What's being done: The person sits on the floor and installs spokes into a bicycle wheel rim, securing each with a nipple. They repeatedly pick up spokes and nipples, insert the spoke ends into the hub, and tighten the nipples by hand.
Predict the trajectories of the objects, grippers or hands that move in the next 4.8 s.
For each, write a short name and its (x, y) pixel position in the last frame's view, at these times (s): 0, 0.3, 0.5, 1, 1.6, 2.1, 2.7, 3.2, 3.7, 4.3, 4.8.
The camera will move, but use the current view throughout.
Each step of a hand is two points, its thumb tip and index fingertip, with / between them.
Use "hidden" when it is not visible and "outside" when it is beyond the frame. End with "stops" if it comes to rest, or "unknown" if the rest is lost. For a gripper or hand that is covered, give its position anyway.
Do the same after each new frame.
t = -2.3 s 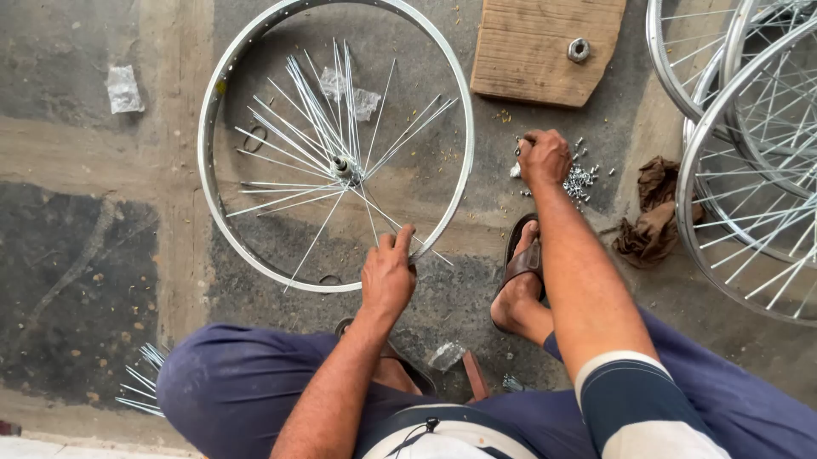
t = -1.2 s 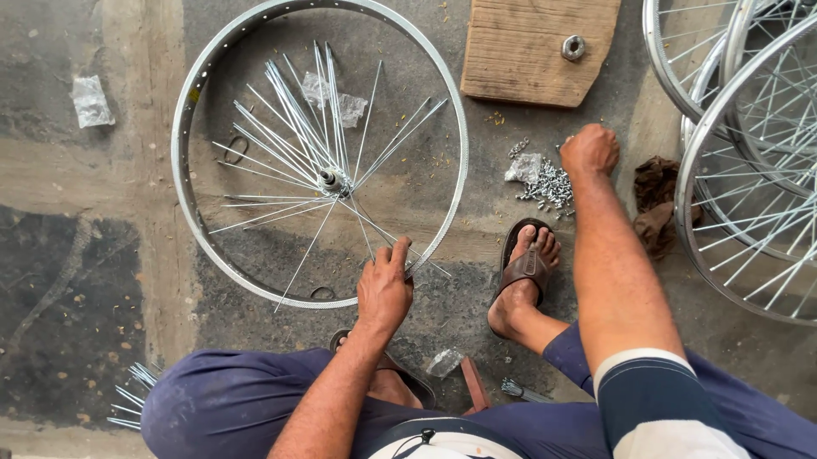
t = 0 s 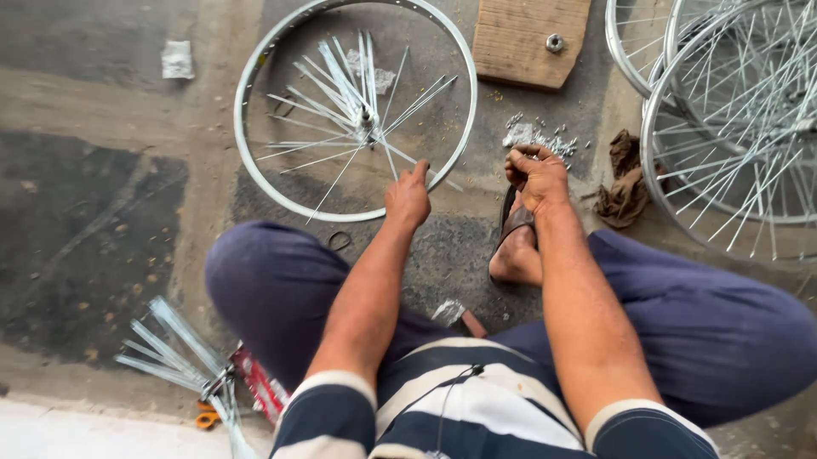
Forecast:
small silver spoke nipple: (526, 156) (521, 183) (496, 194) (480, 184) (470, 181) (469, 180) (467, 177) (465, 175) (460, 175) stops
left hand: (414, 187)/(426, 164) (419, 182)/(429, 162) (420, 184)/(430, 165) (436, 189)/(427, 162) (429, 189)/(428, 152) stops
right hand: (513, 152)/(516, 147) (511, 182)/(516, 178) (495, 191)/(499, 186) (484, 185)/(484, 180) (474, 183)/(471, 176) (474, 183)/(470, 176) (472, 177)/(471, 177) (470, 168)/(467, 182) (460, 174)/(465, 175) (464, 164)/(464, 182) (465, 166)/(463, 182)

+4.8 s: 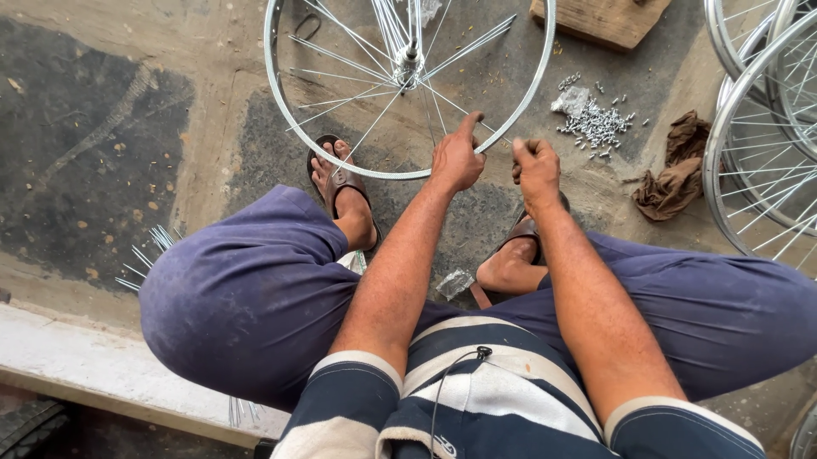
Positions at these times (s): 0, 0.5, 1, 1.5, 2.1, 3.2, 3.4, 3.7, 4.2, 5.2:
silver bicycle wheel rim with hub and loose spokes: (408, 61) (408, 59) (406, 49) (397, 40) (399, 40) (397, 37) (400, 38) (397, 39) (407, 34) (411, 25)
small silver spoke nipple: (513, 144) (514, 143) (513, 138) (524, 122) hidden hidden hidden hidden hidden hidden
small silver spoke nipple: hidden hidden hidden hidden hidden hidden hidden (598, 93) (578, 62) (529, 146)
left hand: (475, 158)/(479, 114) (476, 155)/(479, 112) (481, 150)/(479, 106) (474, 140)/(459, 135) (469, 143)/(460, 132) (473, 139)/(465, 127) (474, 139)/(466, 127) (475, 137)/(466, 126) (491, 132)/(482, 122) (501, 118)/(491, 105)
right hand: (524, 135)/(516, 153) (524, 133)/(516, 154) (520, 134)/(516, 148) (537, 99)/(531, 115) (565, 76)/(570, 75) (618, 97)/(615, 91) (615, 108)/(622, 110) (601, 80)/(602, 82) (589, 68)/(588, 51) (532, 149)/(533, 142)

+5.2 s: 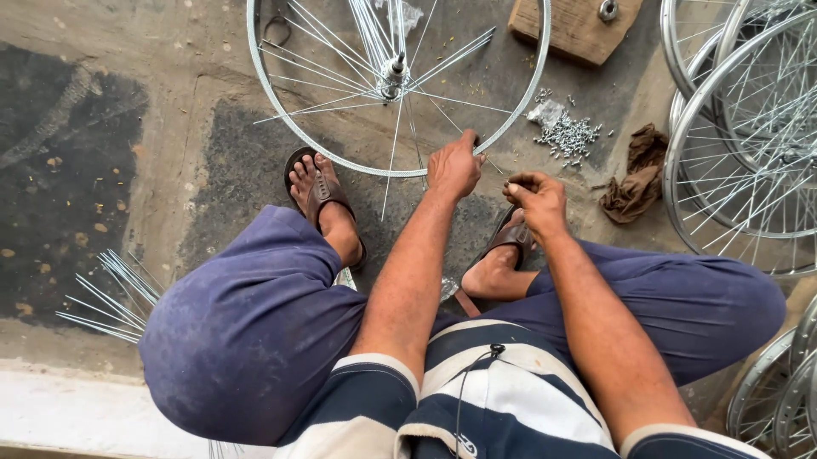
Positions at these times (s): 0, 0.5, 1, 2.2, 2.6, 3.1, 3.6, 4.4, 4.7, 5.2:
silver bicycle wheel rim with hub and loose spokes: (396, 61) (396, 64) (404, 53) (407, 72) (407, 74) (404, 73) (393, 75) (386, 71) (390, 70) (385, 80)
small silver spoke nipple: (507, 182) (503, 178) (511, 171) (492, 175) (494, 182) (487, 178) (476, 172) hidden hidden hidden
left hand: (483, 156)/(473, 143) (483, 158)/(473, 146) (487, 157)/(477, 139) (479, 166)/(467, 150) (479, 167)/(466, 152) (476, 165)/(464, 151) (477, 175)/(458, 159) (355, 76)/(354, 79) (344, 67)/(347, 60) (338, 68)/(348, 66)
right hand: (510, 186)/(510, 179) (509, 180)/(515, 172) (510, 173)/(517, 164) (500, 174)/(499, 168) (497, 176)/(497, 171) (494, 175)/(496, 169) (478, 155)/(479, 146) (472, 160)/(479, 150) (471, 159)/(480, 149) (462, 166)/(471, 159)

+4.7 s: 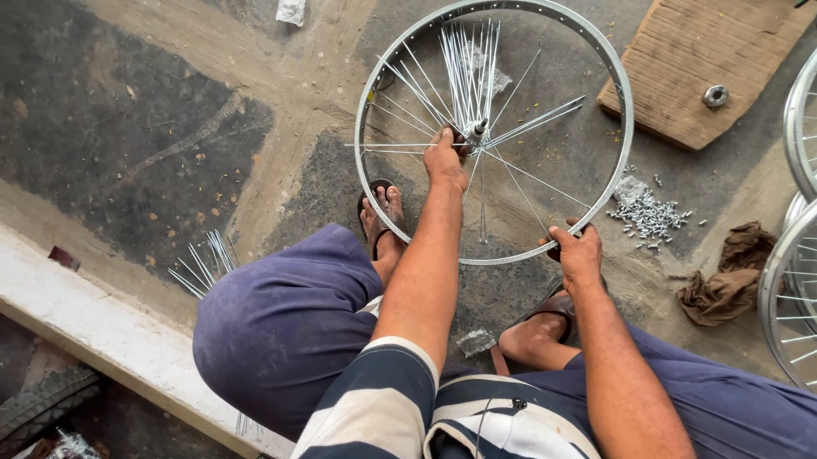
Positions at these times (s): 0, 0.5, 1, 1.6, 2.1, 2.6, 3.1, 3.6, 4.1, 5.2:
silver bicycle wheel rim with hub and loose spokes: (486, 134) (480, 142) (482, 147) (482, 143) (484, 157) (468, 139) (470, 136) (469, 139) (469, 137) (483, 128)
left hand: (446, 128)/(450, 121) (440, 128)/(450, 127) (438, 127)/(449, 121) (430, 202)/(425, 204) (520, 247)/(514, 256) (512, 236)/(509, 243) (517, 232)/(517, 239) (519, 233)/(519, 238) (522, 232)/(522, 238) (531, 218)/(537, 220)
right hand: (554, 227)/(567, 219) (544, 232)/(556, 226) (548, 235)/(560, 231) (543, 233)/(554, 230) (573, 224)/(573, 226) (595, 221)/(595, 226) (595, 230)/(598, 228) (589, 237)/(587, 238) (614, 181)/(621, 184) (561, 201)/(564, 196)

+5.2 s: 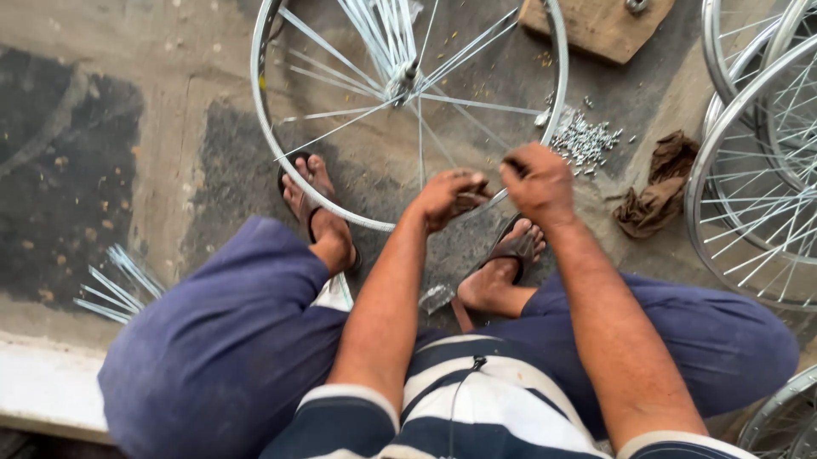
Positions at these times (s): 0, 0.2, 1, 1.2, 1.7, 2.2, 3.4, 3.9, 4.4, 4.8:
silver bicycle wheel rim with hub and loose spokes: (407, 82) (404, 90) (400, 88) (404, 76) (405, 85) (411, 78) (410, 88) (413, 90) (419, 86) (424, 84)
small silver spoke nipple: (503, 164) (489, 193) (497, 197) (520, 212) (504, 210) (503, 208) (509, 204) (508, 206) (515, 199) (521, 196)
left hand: (475, 180)/(481, 180) (482, 185)/(489, 185) (491, 189)/(496, 187) (494, 182)/(489, 176) (495, 183)/(491, 179) (500, 186)/(496, 184) (504, 179)/(500, 188) (504, 180)/(500, 189) (508, 176)/(503, 184) (516, 169)/(516, 176)
right hand: (508, 165)/(511, 158) (491, 193)/(491, 188) (503, 194)/(502, 186) (519, 214)/(518, 204) (508, 209)/(522, 198) (505, 206)/(520, 197) (515, 208)/(526, 200) (515, 210)/(527, 203) (521, 201)/(528, 192) (531, 187)/(538, 180)

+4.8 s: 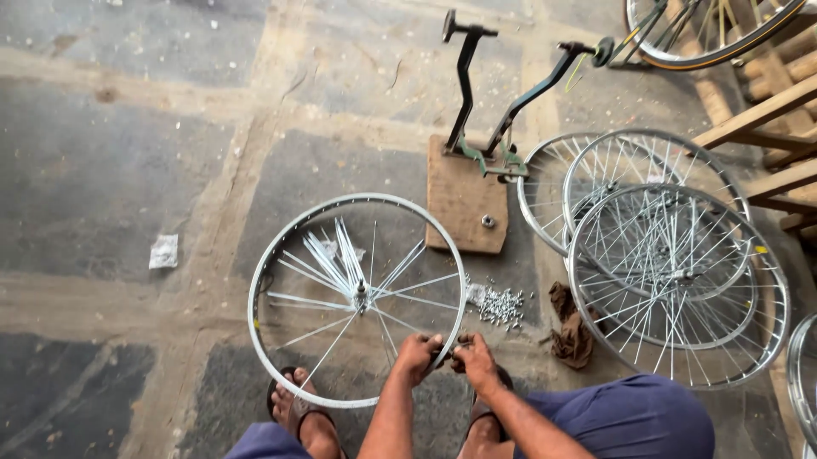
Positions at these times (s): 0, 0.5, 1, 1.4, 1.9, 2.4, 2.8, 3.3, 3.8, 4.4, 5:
silver bicycle wheel rim with hub and loose spokes: (357, 300) (360, 299) (355, 312) (343, 311) (349, 305) (338, 308) (336, 310) (338, 307) (337, 308) (339, 307) (345, 303)
small silver spoke nipple: (451, 353) (453, 351) (447, 368) (437, 362) hidden hidden hidden hidden hidden hidden hidden
small silver spoke nipple: hidden hidden hidden hidden hidden hidden hidden hidden (472, 287) (457, 291) (451, 303)
left hand: (439, 336)/(442, 342) (441, 335)/(443, 343) (432, 349)/(430, 365) (416, 345)/(422, 354) (397, 368)/(386, 367) (405, 362)/(404, 368) (407, 366)/(407, 378) (410, 365)/(408, 375) (410, 366)/(407, 375) (414, 365)/(409, 375) (427, 353)/(419, 353)
right hand: (454, 343)/(457, 337) (459, 347)/(460, 342) (448, 363)/(450, 353) (439, 361)/(442, 352) (442, 357)/(444, 351) (447, 315)/(450, 311) (439, 285)/(439, 280) (462, 277)/(461, 273) (474, 291)/(470, 285) (459, 282)/(459, 282) (457, 302)/(451, 296)

